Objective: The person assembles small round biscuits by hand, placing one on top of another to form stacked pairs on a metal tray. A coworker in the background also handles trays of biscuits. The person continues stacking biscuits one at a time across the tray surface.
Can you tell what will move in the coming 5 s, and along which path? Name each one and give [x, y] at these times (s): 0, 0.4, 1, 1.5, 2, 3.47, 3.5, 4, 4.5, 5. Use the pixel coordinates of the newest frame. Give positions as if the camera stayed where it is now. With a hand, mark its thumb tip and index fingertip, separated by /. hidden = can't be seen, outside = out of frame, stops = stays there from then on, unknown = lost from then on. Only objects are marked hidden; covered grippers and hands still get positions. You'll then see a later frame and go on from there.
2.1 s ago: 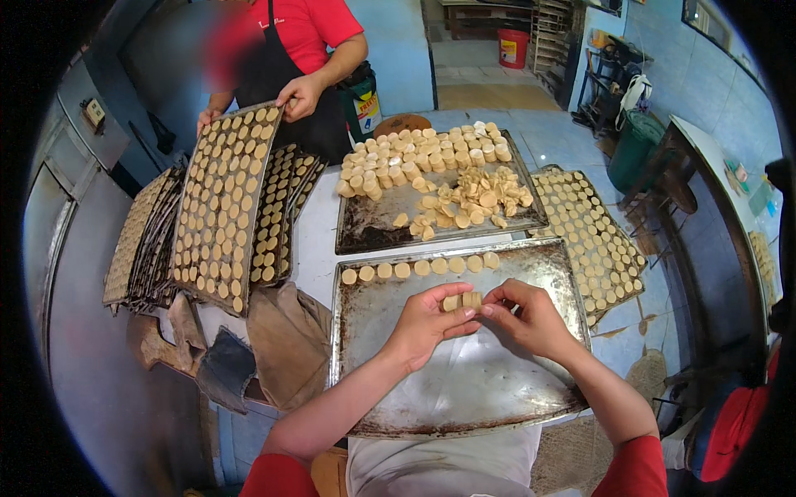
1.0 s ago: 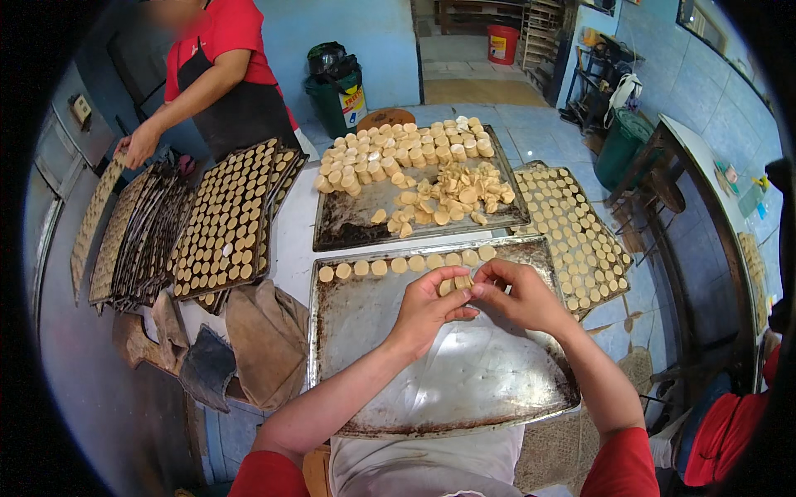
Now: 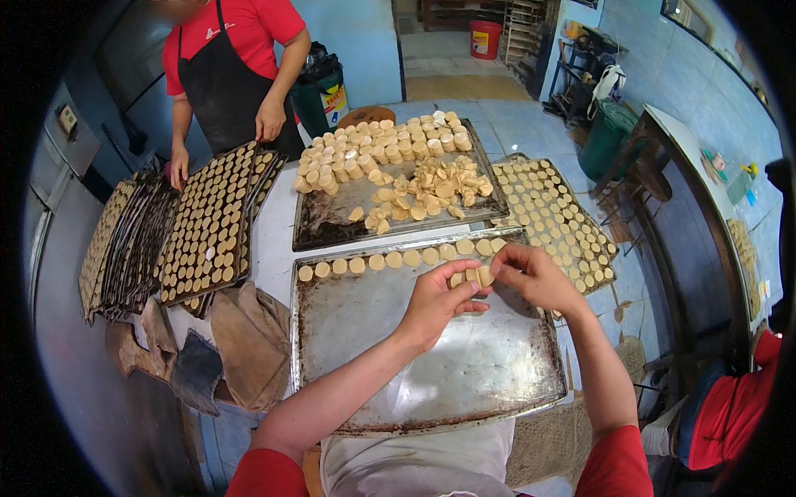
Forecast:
stack of round biscuits: [470, 277] [451, 293] [406, 318] [327, 331] [308, 321] [357, 320] [358, 320] [360, 318] [362, 331] [368, 322]
round biscuit: hidden hidden hidden [358, 291] [306, 292] stops
left hand: [476, 283]/[481, 265] [461, 296]/[464, 275] [406, 324]/[405, 325] [326, 334]/[329, 336] [307, 316]/[310, 320] [363, 302]/[368, 306] [363, 304]/[368, 307] [360, 301]/[367, 304] [360, 303]/[380, 309] [372, 311]/[382, 311]
right hand: [494, 271]/[494, 272] [508, 252]/[509, 249] [423, 309]/[432, 308] [363, 292]/[368, 288] [312, 310]/[319, 308] [394, 276]/[406, 278] [399, 277]/[413, 280] [391, 291]/[394, 296] [383, 303]/[386, 301] [380, 313]/[389, 313]

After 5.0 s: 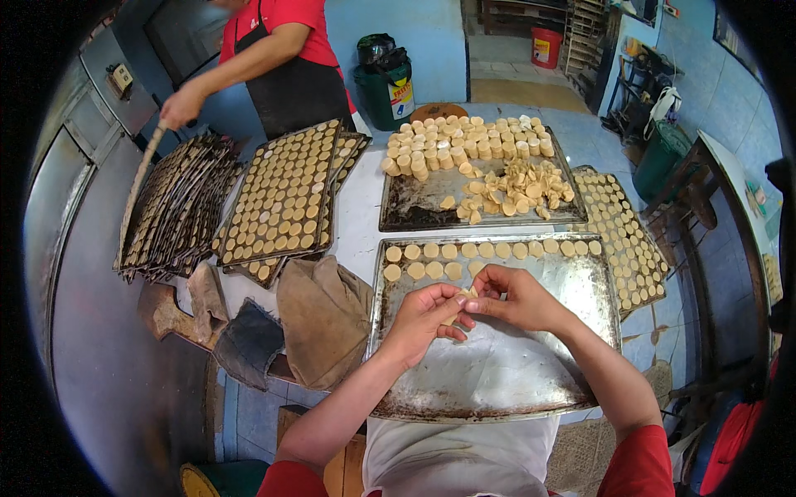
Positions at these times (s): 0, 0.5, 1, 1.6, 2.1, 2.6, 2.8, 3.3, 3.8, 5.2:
stack of round biscuits: [455, 308] [467, 312] [457, 298] [467, 290] [479, 291] [505, 287] [509, 288] [525, 282] [533, 283] hidden
left hand: [461, 297]/[468, 299] [466, 306]/[473, 304] [456, 301]/[463, 281] [467, 296]/[467, 282] [479, 298]/[475, 299] [506, 291]/[501, 293] [508, 293]/[504, 293] [525, 289]/[523, 289] [531, 291]/[528, 293] [569, 306]/[571, 300]
right hand: [470, 299]/[476, 301] [485, 300]/[485, 301] [508, 273]/[508, 270] [491, 245]/[494, 242] [523, 268]/[525, 269] [517, 274]/[525, 275] [522, 280]/[525, 279] [551, 270]/[553, 270] [551, 271]/[561, 277] [595, 267]/[608, 268]

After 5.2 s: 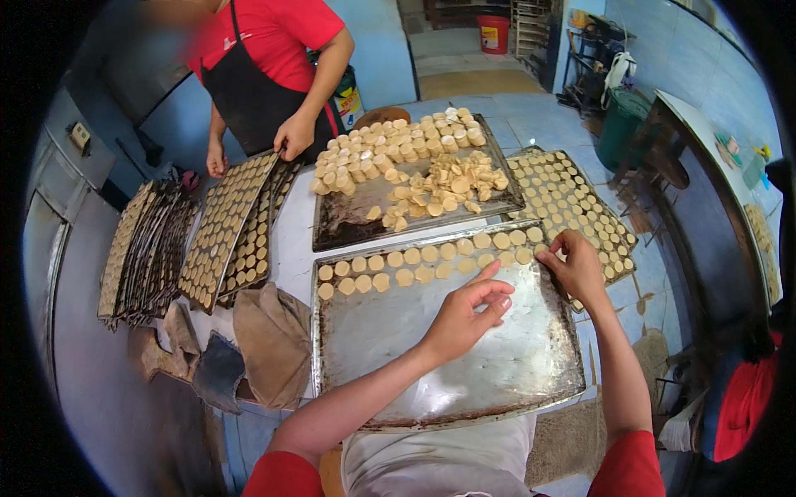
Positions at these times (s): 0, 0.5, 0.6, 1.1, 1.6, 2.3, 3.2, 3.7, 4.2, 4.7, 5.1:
stack of round biscuits: hidden [345, 179] [346, 176] [385, 264] [356, 350] [319, 339] [351, 331] [366, 330] [386, 326] [408, 321] [425, 319]
round biscuit: hidden hidden hidden hidden [366, 348] [328, 308] stops
left hand: [508, 303]/[512, 296] [360, 194]/[341, 181] [362, 189]/[345, 177] [395, 276]/[395, 244] [362, 355]/[364, 332] [328, 342]/[326, 323] [357, 335]/[357, 316] [373, 335]/[372, 315] [394, 333]/[394, 311] [413, 328]/[416, 308] [430, 326]/[434, 305]
right hand: [543, 255]/[558, 253] [547, 296]/[561, 282] [538, 314]/[552, 299] [478, 331]/[486, 312] [375, 348]/[380, 349] [329, 337]/[339, 336] [369, 321]/[380, 319] [394, 303]/[408, 298] [404, 329]/[412, 325] [443, 295]/[451, 294] [466, 291]/[473, 289]

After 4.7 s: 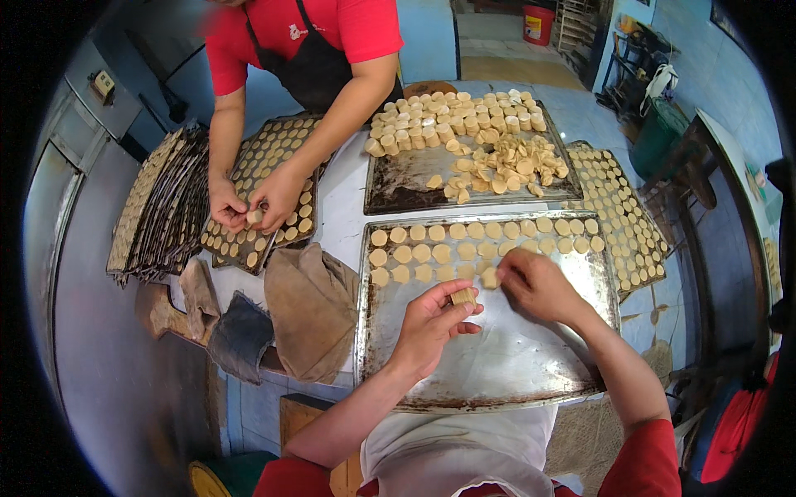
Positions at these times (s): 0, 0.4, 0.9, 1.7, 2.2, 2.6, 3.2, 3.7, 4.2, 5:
stack of round biscuits: [463, 297] [481, 297] [500, 295] [534, 291] [554, 289] [572, 288] [570, 296] hidden hidden hidden
left hand: [469, 304]/[471, 284] [487, 304]/[490, 283] [506, 302]/[508, 278] [538, 299]/[540, 279] [557, 296]/[557, 277] [575, 294]/[570, 289] [567, 301]/[566, 303] [556, 299]/[554, 301] [565, 314]/[559, 316] [534, 300]/[534, 294]
right hand: [502, 274]/[507, 274] [523, 273]/[528, 271] [552, 263]/[562, 262] [553, 290]/[557, 290] [564, 294]/[564, 293] [586, 285]/[589, 287] [577, 301]/[581, 298] [579, 289]/[584, 290] [599, 280]/[603, 283] [607, 281]/[609, 274]

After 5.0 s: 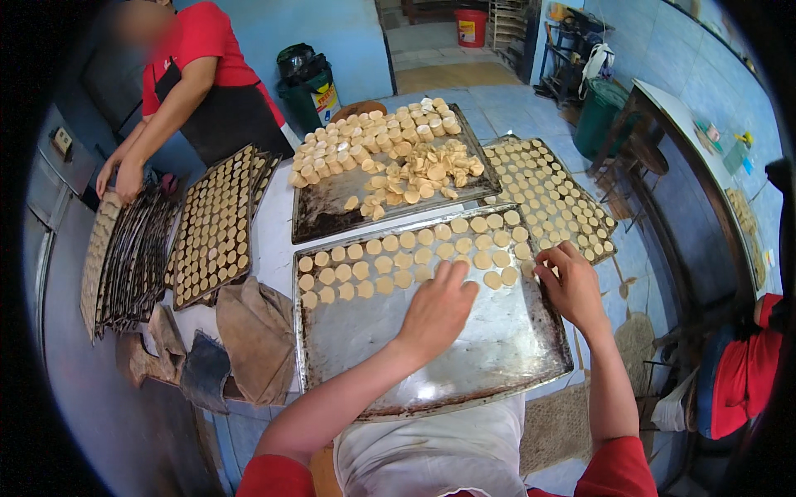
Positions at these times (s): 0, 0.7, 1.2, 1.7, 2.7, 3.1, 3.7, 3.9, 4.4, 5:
stack of round biscuits: hidden hidden [440, 127] [455, 127] [325, 346] [303, 362] [283, 368] [285, 363] [288, 353] [309, 349]
round biscuit: hidden hidden hidden hidden hidden hidden [331, 306] [307, 323] stops
left hand: [463, 301]/[462, 296] [467, 312]/[476, 292] [437, 393]/[444, 362] [356, 409]/[355, 384] [365, 354]/[364, 326] [357, 367]/[351, 342] [320, 374]/[318, 348] [321, 368]/[317, 344] [325, 354]/[319, 333] [340, 355]/[336, 333]
right hand: [540, 270]/[542, 262] [510, 292]/[511, 282] [502, 250]/[499, 235] [462, 136]/[458, 120] [368, 362]/[346, 333] [355, 360]/[357, 356] [347, 311]/[344, 304] [339, 324]/[328, 314] [341, 333]/[348, 326] [360, 329]/[369, 325]

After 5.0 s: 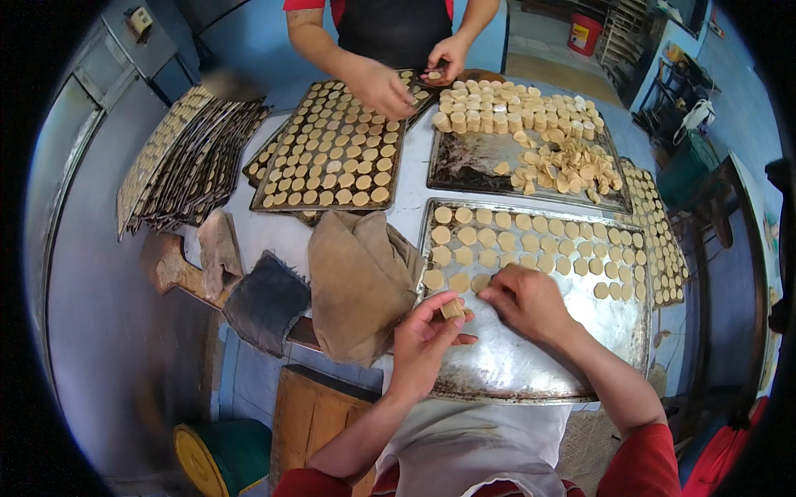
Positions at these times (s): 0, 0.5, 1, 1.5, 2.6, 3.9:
stack of round biscuits: [453, 309] [488, 307] [500, 306] [511, 310] [538, 308] [565, 315]
left hand: [460, 319]/[459, 295] [484, 318]/[484, 292] [495, 318]/[494, 291] [501, 322]/[503, 293] [520, 318]/[522, 295] [539, 325]/[539, 322]
right hand: [487, 297]/[495, 295] [500, 304]/[503, 304] [528, 286]/[537, 288] [526, 288]/[525, 280] [538, 308]/[540, 307] [558, 322]/[558, 320]

